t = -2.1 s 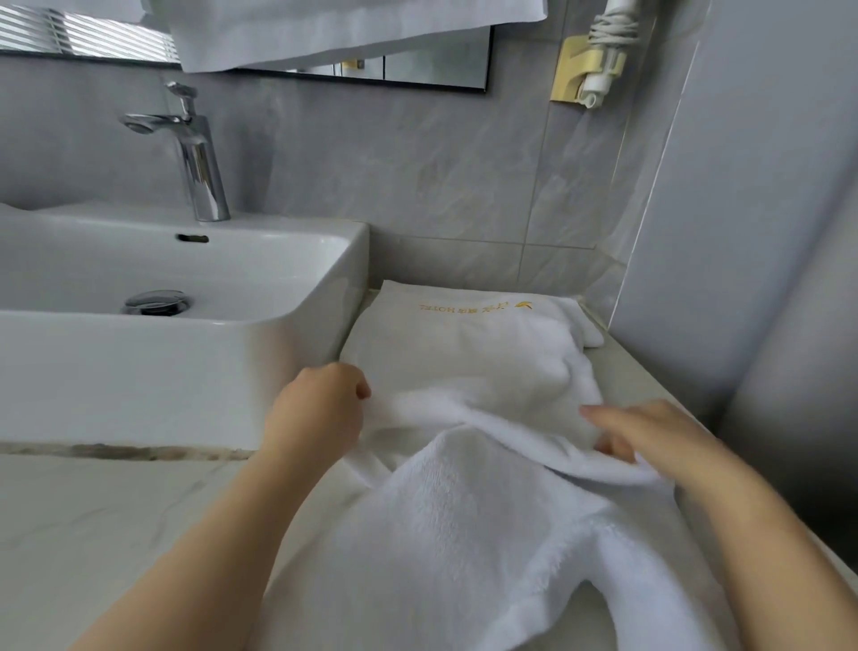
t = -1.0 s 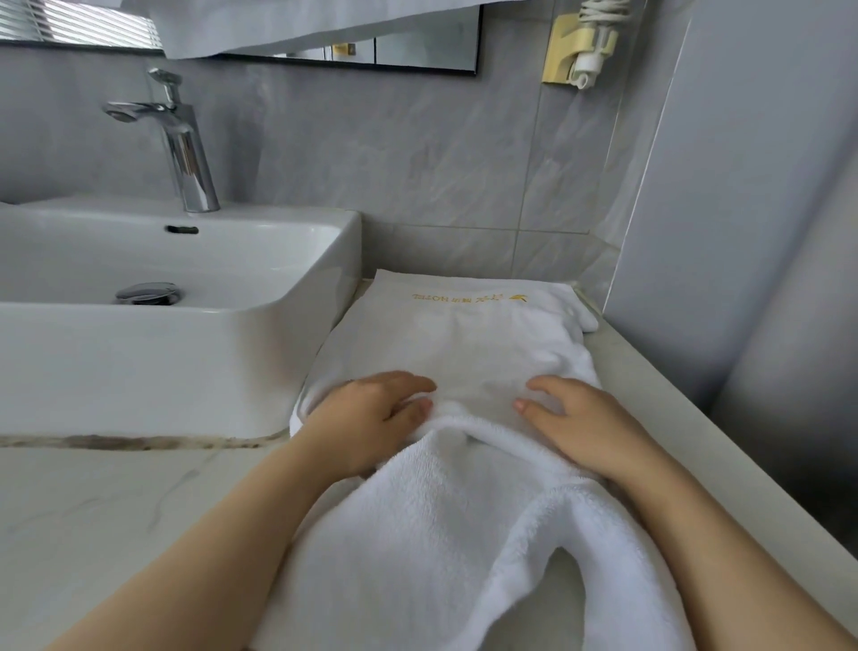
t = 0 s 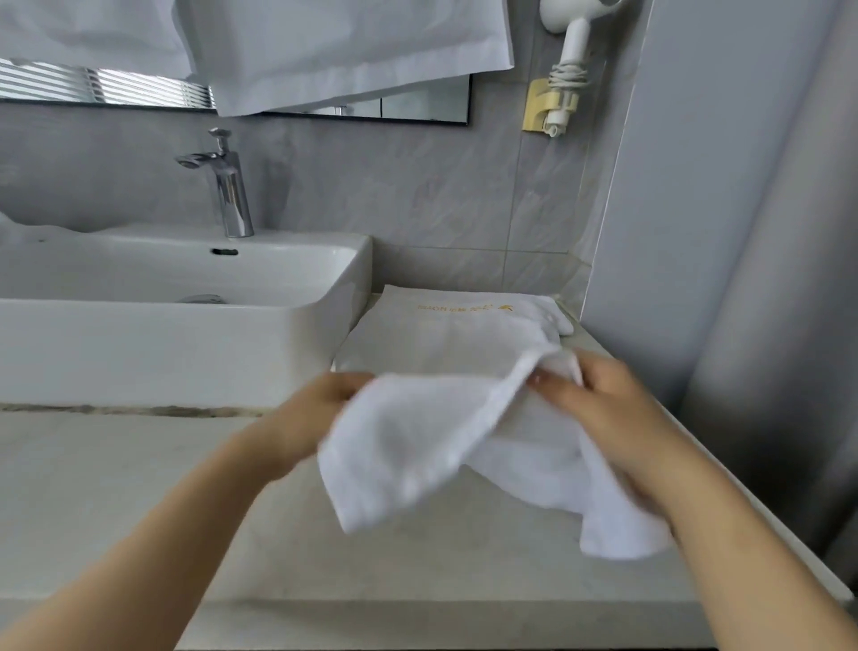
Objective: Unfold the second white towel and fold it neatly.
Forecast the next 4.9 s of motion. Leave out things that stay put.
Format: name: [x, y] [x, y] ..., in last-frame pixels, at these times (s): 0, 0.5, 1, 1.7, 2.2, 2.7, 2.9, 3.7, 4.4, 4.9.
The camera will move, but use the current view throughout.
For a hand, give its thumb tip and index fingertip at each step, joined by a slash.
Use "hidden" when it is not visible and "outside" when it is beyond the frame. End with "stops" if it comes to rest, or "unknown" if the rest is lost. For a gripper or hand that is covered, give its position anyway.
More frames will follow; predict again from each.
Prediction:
white towel with gold lettering: [476, 409] [458, 404] [463, 406] [459, 404] [465, 448] [473, 456] [470, 453] [468, 460] [492, 490] [495, 472]
left hand: [379, 419]/[397, 417] [390, 380]/[364, 414] [370, 380]/[359, 391] [383, 399]/[362, 410] [385, 365]/[367, 426] [413, 405]/[412, 402] [406, 378]/[401, 379] [399, 404]/[393, 378] [375, 369]/[397, 371] [377, 336]/[384, 330]
right hand: [516, 369]/[522, 384] [502, 378]/[513, 386] [552, 453]/[575, 461] [545, 371]/[552, 380] [585, 422]/[616, 365] [510, 464]/[513, 418] [536, 426]/[537, 431] [540, 409]/[539, 390] [613, 381]/[600, 390] [611, 347]/[604, 352]

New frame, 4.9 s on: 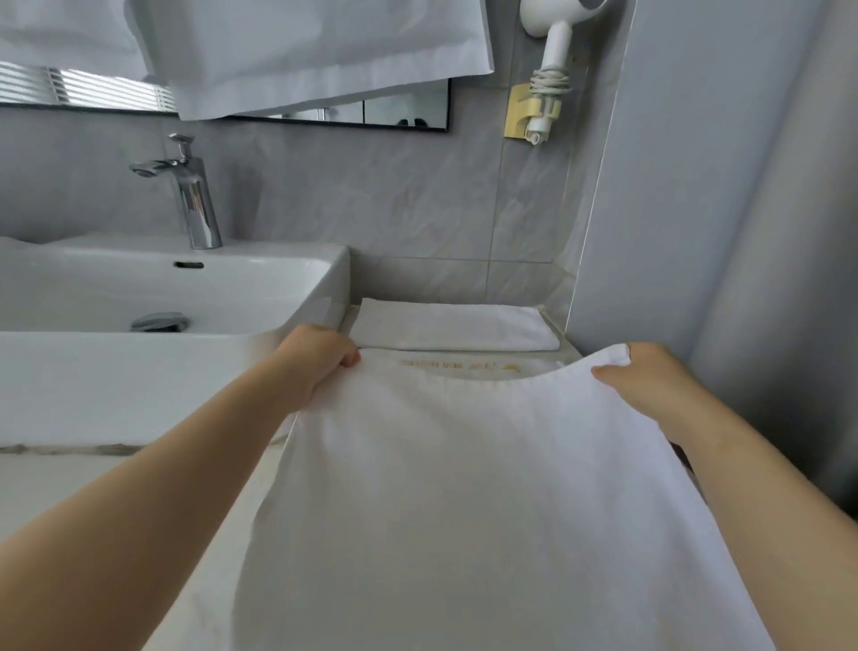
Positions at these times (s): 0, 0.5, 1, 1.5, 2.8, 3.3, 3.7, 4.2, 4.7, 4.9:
white towel with gold lettering: [476, 510] [471, 431] [460, 444] [463, 440] [465, 411] [467, 414] [482, 407] [468, 426] [475, 429] [471, 433]
left hand: [347, 362]/[356, 354] [356, 283]/[354, 260] [363, 346]/[367, 347] [373, 338]/[362, 353] [383, 305]/[374, 307] [366, 320]/[376, 317] [380, 318]/[388, 308] [362, 346]/[375, 339] [365, 345]/[367, 347] [357, 343]/[363, 343]
right hand: [598, 370]/[590, 376] [591, 291]/[589, 298] [562, 362]/[560, 367] [549, 361]/[544, 364] [554, 312]/[558, 315] [555, 336]/[559, 339] [584, 322]/[591, 330] [550, 349]/[556, 357] [559, 354]/[562, 354] [550, 352]/[568, 360]

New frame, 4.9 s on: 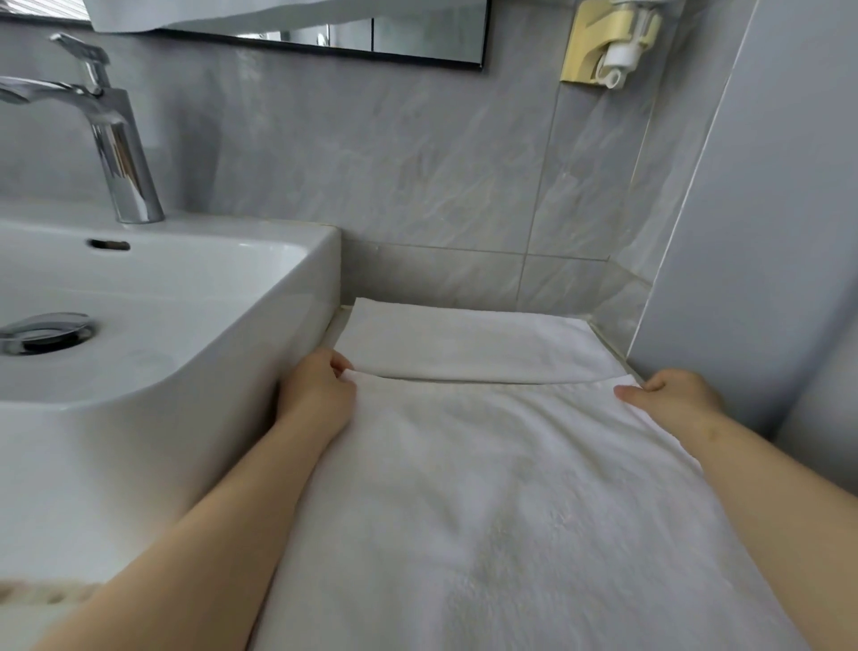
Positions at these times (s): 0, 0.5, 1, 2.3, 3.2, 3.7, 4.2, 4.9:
white towel with gold lettering: [503, 510] [513, 513] [512, 511] [525, 594] outside outside outside outside
left hand: [342, 369]/[349, 368] [342, 364]/[344, 382] [324, 371]/[330, 387] [444, 520]/[455, 465] outside outside outside outside
right hand: [615, 389]/[641, 403] [618, 379]/[615, 388] [612, 384]/[634, 390] [581, 514]/[582, 447] outside outside outside outside

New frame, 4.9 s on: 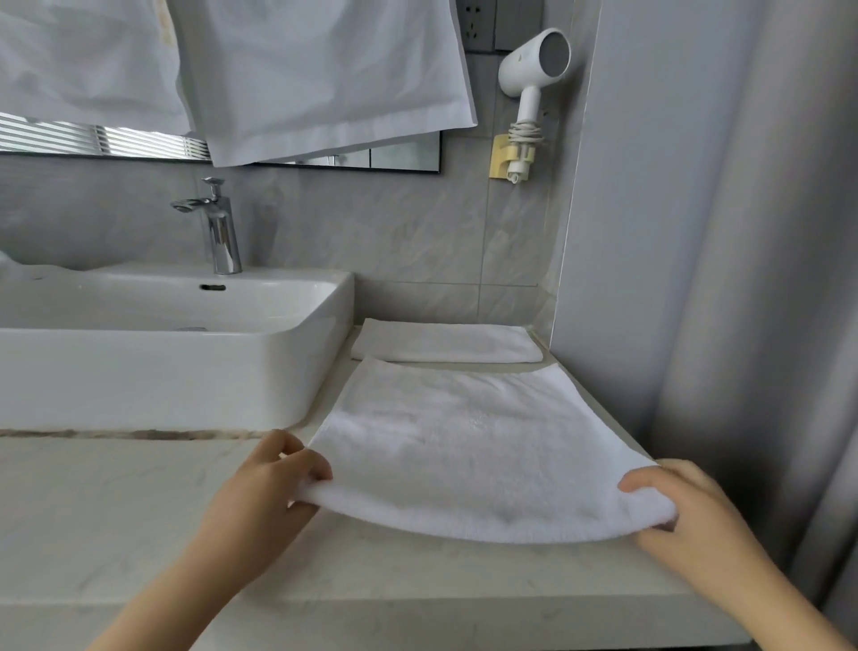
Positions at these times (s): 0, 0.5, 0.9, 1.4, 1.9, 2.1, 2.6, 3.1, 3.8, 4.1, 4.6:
white towel with gold lettering: [476, 450] [474, 457] [469, 471] [470, 447] [452, 425] [449, 433] [444, 443] [440, 448] [444, 431] [448, 435] [461, 429]
left hand: [314, 500]/[335, 481] [320, 517]/[331, 478] [304, 521]/[326, 475] [305, 434]/[315, 451] [281, 398]/[294, 417] [309, 410]/[312, 413] [296, 422]/[306, 417] [318, 462]/[324, 448] [324, 409]/[320, 420] [342, 393]/[320, 393] [372, 386]/[347, 356]
right hand: [635, 526]/[610, 498] [633, 517]/[629, 497] [625, 521]/[617, 482] [610, 461]/[623, 445] [599, 420]/[600, 429] [593, 401]/[588, 407] [581, 434]/[576, 414] [568, 432]/[579, 446] [576, 419]/[591, 435] [563, 411]/[578, 421] [560, 405]/[566, 388]

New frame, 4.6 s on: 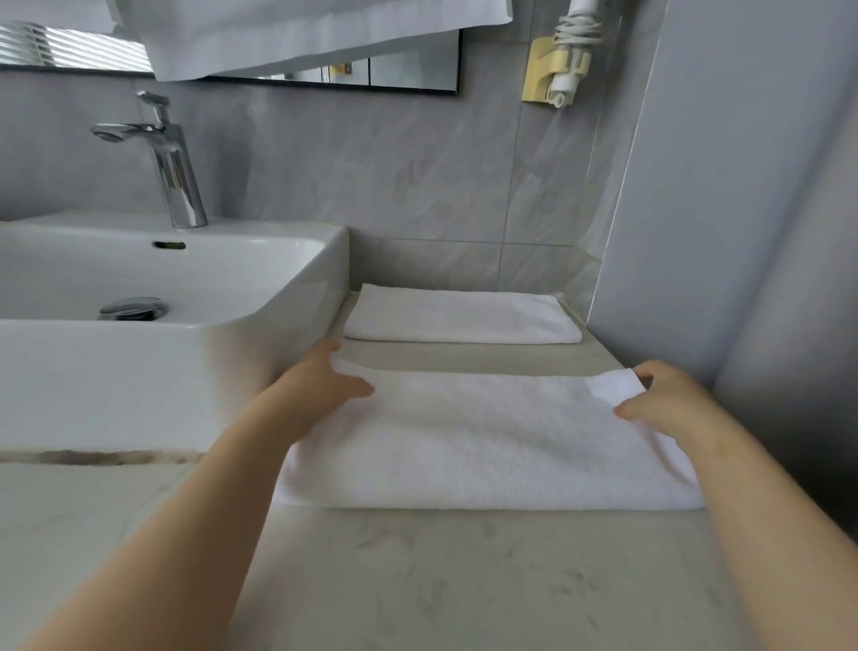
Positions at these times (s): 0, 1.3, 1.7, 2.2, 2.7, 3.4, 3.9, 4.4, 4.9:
white towel with gold lettering: [485, 439] [499, 461] [495, 459] [500, 459] [506, 461] [508, 431] [517, 436] [512, 437] [504, 434]
left hand: [370, 382]/[337, 340] [357, 369]/[362, 363] [359, 362]/[367, 363] [357, 367]/[361, 364] [358, 374]/[340, 349] [349, 393]/[339, 384] [350, 420]/[359, 426] [335, 430]/[348, 425] [454, 395]/[483, 358]
right hand: [614, 409]/[622, 387] [626, 386]/[637, 392] [623, 390]/[610, 378] [625, 387]/[622, 375] [627, 379]/[659, 352] [661, 413]/[685, 375] [708, 456]/[704, 437] [717, 469]/[705, 457] [527, 392]/[516, 357]

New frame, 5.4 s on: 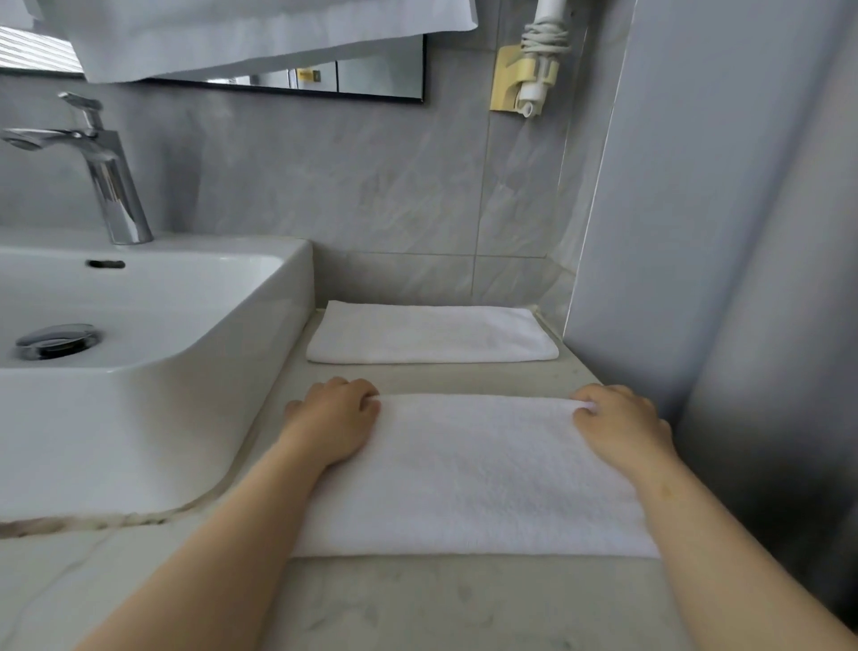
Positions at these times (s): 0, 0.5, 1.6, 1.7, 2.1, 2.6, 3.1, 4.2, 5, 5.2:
white towel with gold lettering: [480, 472] [472, 464] [470, 464] [469, 464] [471, 424] [456, 307] [426, 317] stops
left hand: [373, 395]/[375, 389] [385, 385]/[384, 342] [330, 460]/[268, 462] [331, 459]/[282, 459] [318, 428]/[311, 399] [329, 290]/[319, 261] [326, 313]/[316, 290] [367, 394]/[362, 366] [272, 559]/[264, 524] outside/[85, 611]
right hand: [590, 409]/[571, 407] [562, 373]/[561, 341] [625, 448]/[648, 465] [624, 444]/[644, 466] [619, 397]/[632, 427] [578, 306]/[581, 318] [519, 292]/[524, 297] [445, 394]/[456, 364] [354, 530]/[360, 510] [213, 621]/[227, 574]

